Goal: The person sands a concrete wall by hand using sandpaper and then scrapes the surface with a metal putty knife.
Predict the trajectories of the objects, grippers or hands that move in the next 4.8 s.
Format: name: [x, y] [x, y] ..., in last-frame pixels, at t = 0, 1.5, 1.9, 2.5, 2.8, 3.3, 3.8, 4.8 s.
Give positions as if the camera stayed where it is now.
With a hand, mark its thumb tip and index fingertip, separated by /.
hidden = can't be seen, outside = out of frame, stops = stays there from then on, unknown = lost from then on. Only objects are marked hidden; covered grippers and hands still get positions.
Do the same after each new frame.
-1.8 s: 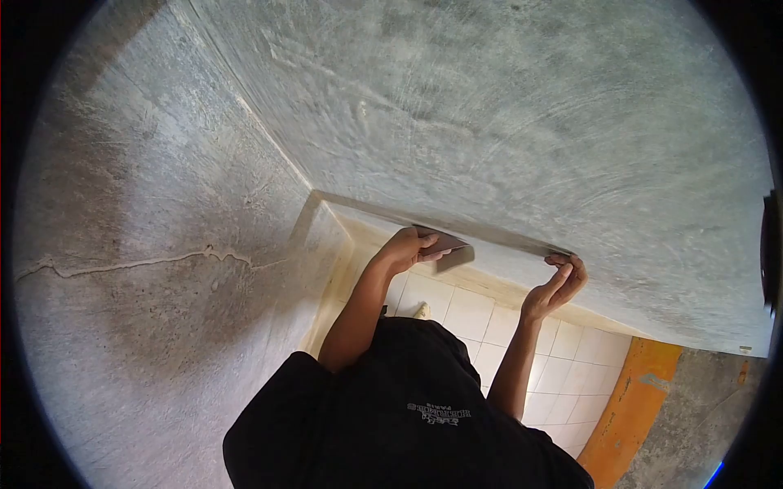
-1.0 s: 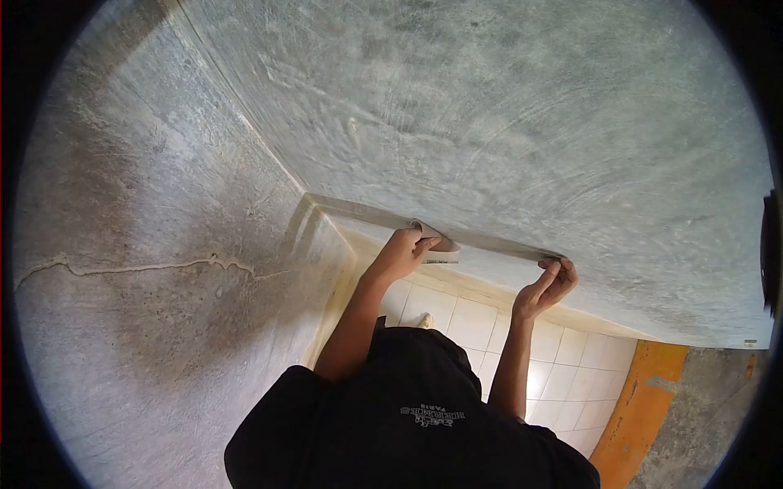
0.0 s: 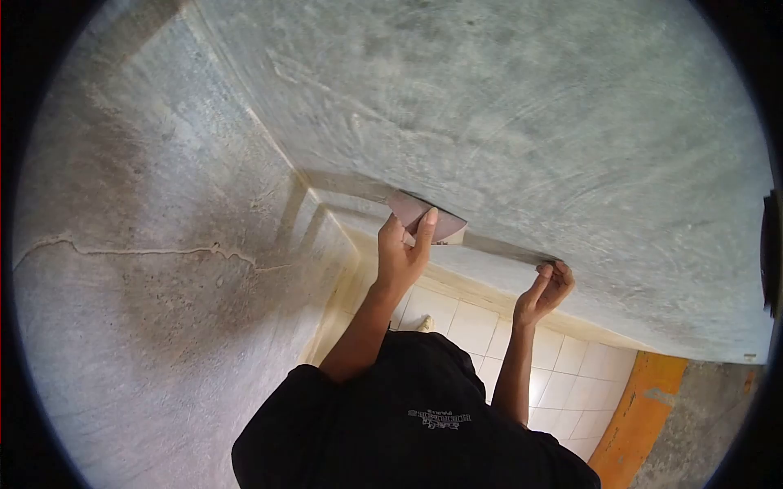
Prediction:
reddish-brown sandpaper sheet: [427, 219] [391, 146] [399, 156] [402, 141] [413, 147] [415, 153] [435, 166] [443, 183]
left hand: [433, 216]/[429, 215] [445, 164]/[399, 147] [446, 167]/[416, 155] [443, 151]/[438, 144] [445, 150]/[440, 142] [446, 152]/[439, 156] [452, 153]/[448, 161] [447, 158]/[449, 160]
right hand: [546, 270]/[557, 263] [543, 267]/[546, 262] [542, 268]/[545, 263] [542, 266]/[546, 262] [540, 267]/[545, 262] [539, 269]/[545, 262] [536, 271]/[544, 263] [529, 274]/[538, 264]

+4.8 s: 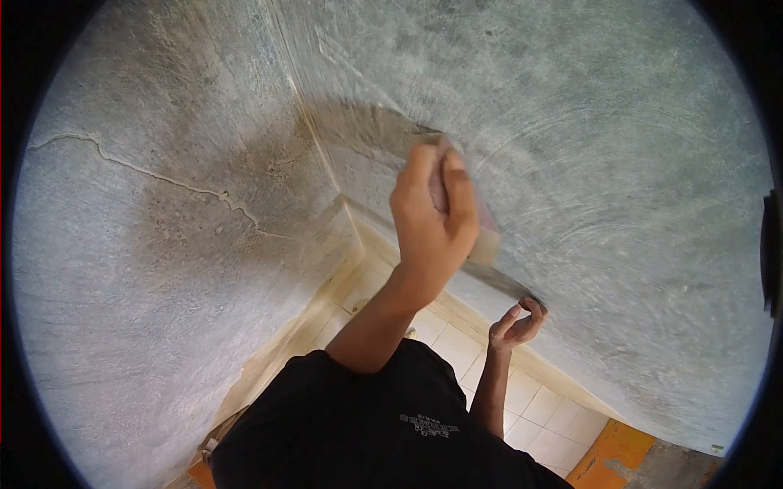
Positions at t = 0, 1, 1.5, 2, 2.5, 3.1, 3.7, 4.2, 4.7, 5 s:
reddish-brown sandpaper sheet: [445, 186] [426, 151] [414, 144] [415, 148] [409, 147] [355, 161] [355, 186] [340, 172] [342, 175] [346, 177]
left hand: [454, 163]/[456, 166] [466, 158]/[449, 143] [450, 150]/[442, 141] [471, 161]/[459, 149] [455, 163]/[447, 151] [402, 185]/[398, 181] [378, 189]/[380, 192] [359, 177]/[361, 174] [353, 171]/[359, 172] [361, 174]/[366, 175]
right hand: [516, 306]/[528, 299] [523, 303]/[529, 298] [521, 303]/[530, 297] [519, 301]/[528, 296] [519, 300]/[528, 296] [518, 300]/[528, 295] [542, 294]/[583, 322] [536, 289]/[571, 309] [529, 266]/[572, 307] [523, 263]/[572, 306]

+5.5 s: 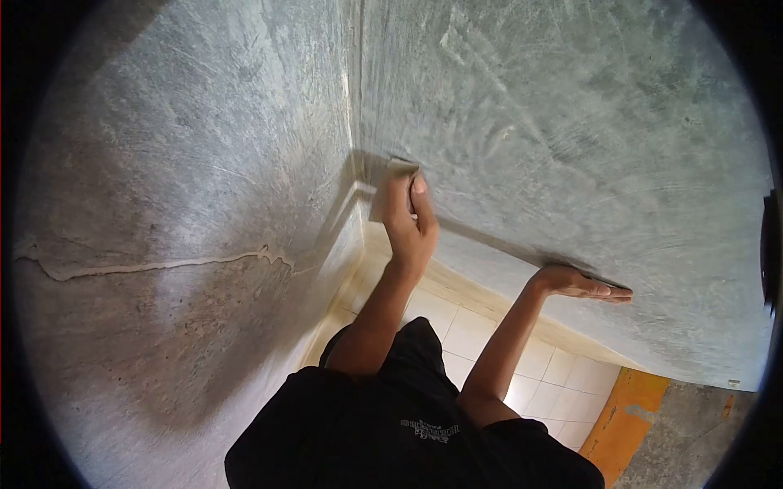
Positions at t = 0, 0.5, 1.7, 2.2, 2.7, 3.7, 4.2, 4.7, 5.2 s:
reddish-brown sandpaper sheet: [398, 187] [404, 190] [400, 204] [421, 217] [409, 189] [384, 192] [368, 208] [373, 219] [389, 226]
left hand: [419, 182]/[421, 181] [434, 189]/[435, 187] [425, 204]/[427, 202] [451, 224]/[449, 220] [442, 203]/[431, 192] [388, 187]/[380, 169] [381, 204]/[370, 191] [388, 218]/[374, 208] [394, 220]/[383, 211]

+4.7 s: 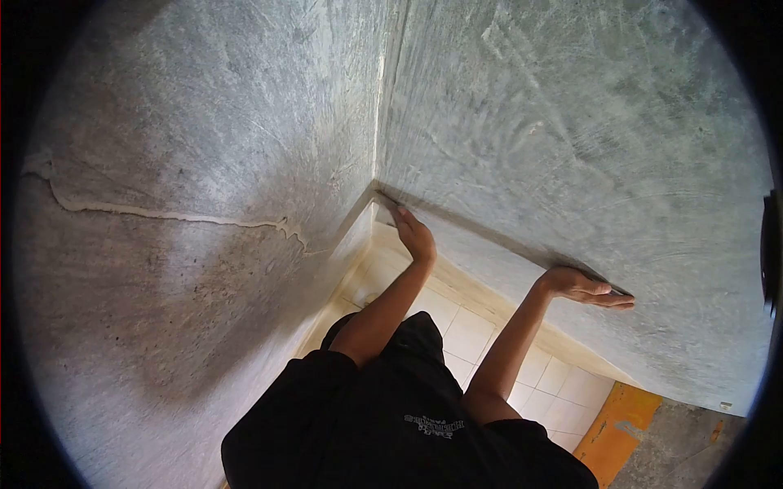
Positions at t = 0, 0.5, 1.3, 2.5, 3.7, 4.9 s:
reddish-brown sandpaper sheet: [388, 208] [403, 216] [425, 223] [465, 210] [460, 191] [457, 199]
left hand: [403, 208]/[389, 197] [409, 210]/[397, 201] [418, 215]/[427, 216] [509, 226]/[468, 192] [505, 211]/[470, 176] [504, 220]/[475, 186]
right hand: [611, 292]/[634, 299] [612, 292]/[633, 297] [633, 318]/[654, 319] [654, 322]/[676, 318] stops

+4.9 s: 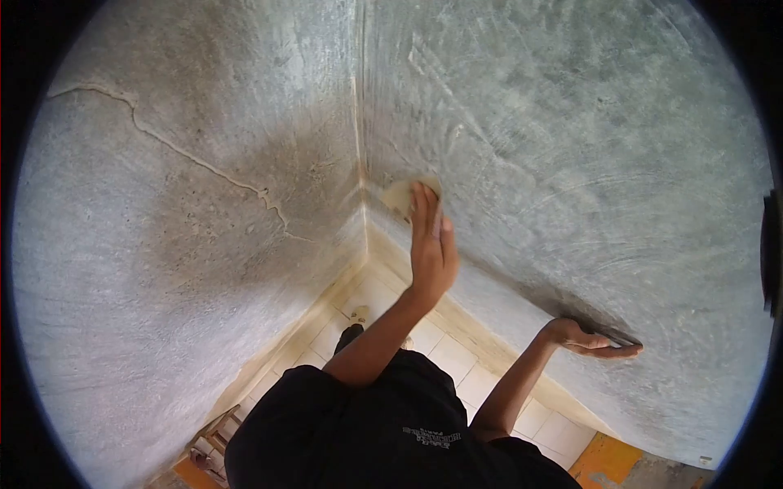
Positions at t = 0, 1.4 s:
reddish-brown sandpaper sheet: [411, 199] [425, 230]
left hand: [450, 221]/[431, 191] [446, 235]/[425, 213]

